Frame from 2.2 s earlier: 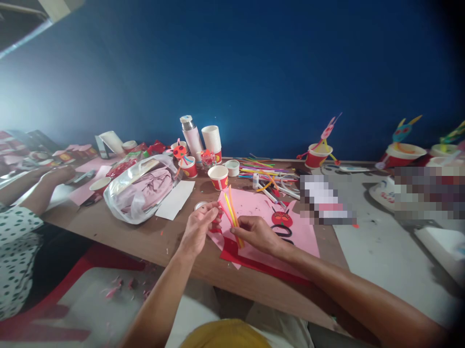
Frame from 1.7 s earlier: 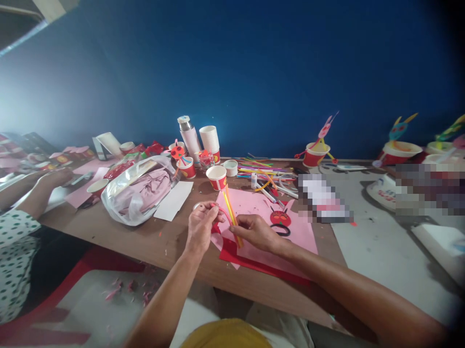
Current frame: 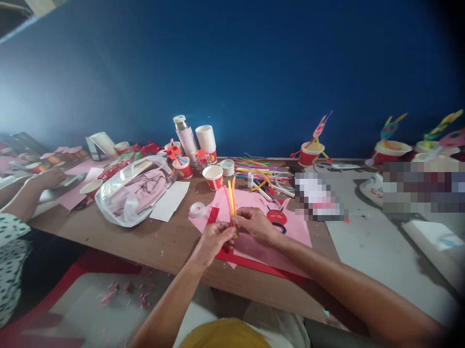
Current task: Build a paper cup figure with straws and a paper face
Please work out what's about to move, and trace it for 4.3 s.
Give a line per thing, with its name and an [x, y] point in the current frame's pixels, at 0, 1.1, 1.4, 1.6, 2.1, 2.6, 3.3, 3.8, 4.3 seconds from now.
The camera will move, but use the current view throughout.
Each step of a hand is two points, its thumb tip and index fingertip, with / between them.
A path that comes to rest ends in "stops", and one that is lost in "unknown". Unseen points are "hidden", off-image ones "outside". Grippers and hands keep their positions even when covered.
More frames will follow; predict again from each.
bundle of yellow, orange and pink straws: [232, 209] [225, 218] [228, 217] [229, 223] [228, 223] [233, 226] [246, 200] [261, 182] [264, 196]
red paper cup with white rim: [214, 178] [214, 178] [214, 178] [214, 178] [214, 178] [214, 178] [214, 178] [214, 174] [218, 216]
left hand: [237, 227]/[235, 234] [220, 217]/[220, 225] [207, 215]/[210, 206] [216, 223]/[230, 215] [231, 222]/[231, 227] [235, 223]/[234, 230] [213, 186]/[199, 173] [219, 181]/[207, 167] [213, 228]/[218, 198]
right hand: [233, 218]/[237, 226] [229, 230]/[233, 237] [230, 226]/[233, 234] [228, 228]/[234, 236] [234, 212]/[232, 207] [234, 212]/[236, 217] [249, 190]/[248, 195] [264, 175]/[261, 178] [257, 202]/[250, 196]

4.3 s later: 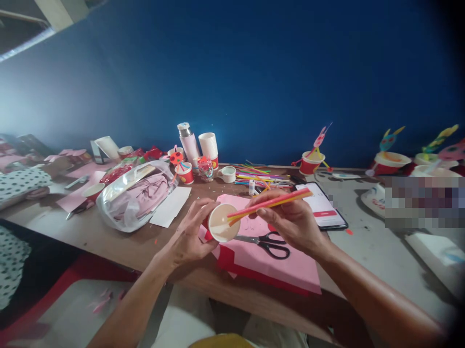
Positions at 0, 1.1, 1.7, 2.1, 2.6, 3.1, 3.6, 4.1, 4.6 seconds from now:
bundle of yellow, orange and pink straws: [267, 205] [254, 221] [249, 225] [246, 228] [239, 235] [236, 206] [238, 202] stops
red paper cup with white rim: [222, 223] [228, 236] [230, 234] [230, 235] [231, 236] [229, 239] [230, 234] [231, 227] [232, 230]
left hand: [215, 236]/[221, 205] [222, 250]/[232, 216] [227, 246]/[233, 218] [229, 247]/[233, 218] [232, 250]/[233, 222] [230, 240]/[227, 215] [230, 233]/[227, 216] [224, 239]/[225, 234] [230, 245]/[234, 243]
right hand: [260, 211]/[253, 204] [241, 233]/[234, 229] [237, 235]/[234, 236] [239, 236]/[234, 236] [236, 239]/[235, 242] [237, 236]/[231, 228] [235, 230]/[232, 227] [239, 221]/[238, 221] [238, 223]/[238, 221]

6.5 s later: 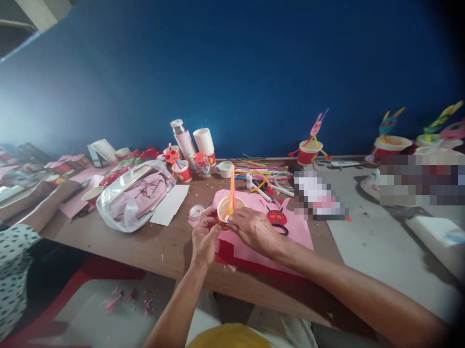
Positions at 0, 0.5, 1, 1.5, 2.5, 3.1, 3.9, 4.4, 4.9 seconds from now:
bundle of yellow, orange and pink straws: [232, 194] [248, 194] [245, 194] [248, 196] [247, 195] [241, 196] [237, 197] [235, 192] [232, 190]
right hand: [229, 224]/[230, 228] [237, 215]/[239, 222] [230, 219]/[232, 224] [229, 220]/[232, 224] [233, 220]/[232, 222] [233, 221]/[233, 223] [231, 225]/[232, 229] [232, 222]/[237, 229] [232, 222]/[236, 227]

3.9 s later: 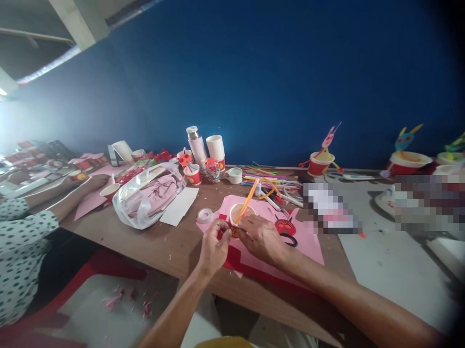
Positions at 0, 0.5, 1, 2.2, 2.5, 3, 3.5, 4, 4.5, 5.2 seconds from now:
bundle of yellow, orange and pink straws: [247, 202] [245, 197] [243, 195] [214, 199] [215, 199] [214, 199] [216, 195] [233, 201] [242, 201] [239, 209]
red paper cup with white rim: [239, 218] [243, 215] [245, 214] [224, 213] [226, 214] [231, 216] [232, 214] [243, 223] [249, 231] [240, 233]
left hand: [230, 230]/[229, 232] [234, 229]/[234, 230] [235, 228]/[235, 228] [217, 229]/[222, 228] [220, 231]/[224, 232] [222, 232]/[231, 232] [224, 231]/[232, 230] [231, 237]/[235, 241] [231, 240]/[240, 242] [225, 244]/[233, 236]
right hand: [241, 229]/[241, 234] [242, 226]/[246, 234] [242, 226]/[245, 231] [239, 233]/[233, 233] [229, 234]/[227, 246] [235, 234]/[230, 242] [235, 234]/[239, 242] [252, 211]/[248, 210] [244, 218]/[239, 223] [240, 230]/[234, 233]

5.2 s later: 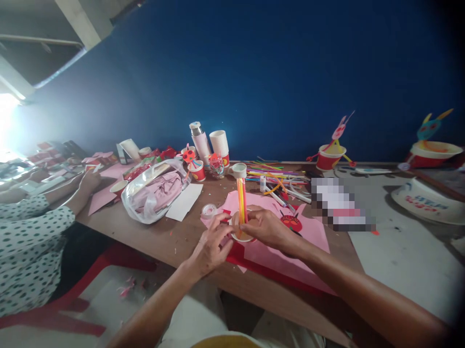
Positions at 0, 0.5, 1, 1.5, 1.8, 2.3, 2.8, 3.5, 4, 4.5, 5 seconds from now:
bundle of yellow, orange and pink straws: [242, 205] [241, 206] [242, 208] [235, 208] [235, 208] [225, 211] [222, 218] [240, 216] [243, 232] [239, 236] [237, 240]
red paper cup with white rim: [243, 229] [240, 230] [242, 229] [241, 230] [242, 229] [242, 235] [242, 224] [252, 226] [252, 230] [248, 226] [248, 227]
left hand: [228, 240]/[236, 232] [236, 242]/[234, 253] [239, 241]/[241, 244] [237, 243]/[238, 243] [230, 227]/[227, 219] [236, 216]/[234, 214] [235, 217]/[234, 218] [246, 225]/[244, 219] [239, 228]/[239, 207] [245, 229]/[247, 210] [243, 227]/[244, 212]
right hand: [243, 226]/[237, 228] [241, 226]/[235, 226] [244, 232]/[240, 235] [242, 230]/[236, 231] [242, 230]/[236, 231] [246, 229]/[233, 221] [251, 215]/[243, 213] [245, 210]/[245, 224] [247, 218]/[246, 226] [248, 223]/[242, 229] [249, 223]/[241, 229]

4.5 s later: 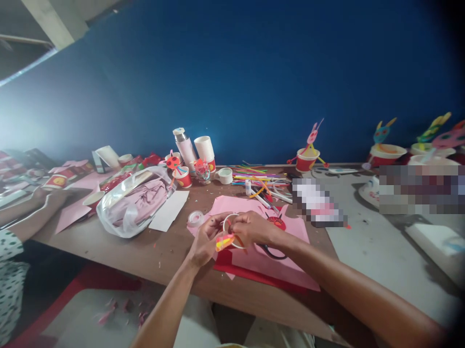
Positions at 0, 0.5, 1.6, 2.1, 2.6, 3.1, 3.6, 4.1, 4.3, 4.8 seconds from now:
bundle of yellow, orange and pink straws: [226, 242] [223, 246] [234, 248] [239, 251] [249, 263] [248, 266] [251, 269] [247, 273] [247, 271] [249, 268]
red paper cup with white rim: [234, 231] [234, 232] [230, 231] [225, 230] [222, 234] [220, 236] [222, 236] stops
left hand: [231, 235]/[233, 215] [229, 233]/[230, 218] [228, 234]/[230, 219] [231, 240]/[229, 218] [221, 233]/[224, 226] [221, 237]/[223, 230] [221, 237]/[224, 230] [219, 238]/[222, 236] stops
right hand: [234, 228]/[228, 235] [235, 228]/[227, 235] [231, 220]/[228, 226] [231, 222]/[226, 225] [224, 228]/[222, 233] [224, 232]/[223, 235] [224, 232]/[225, 239] stops

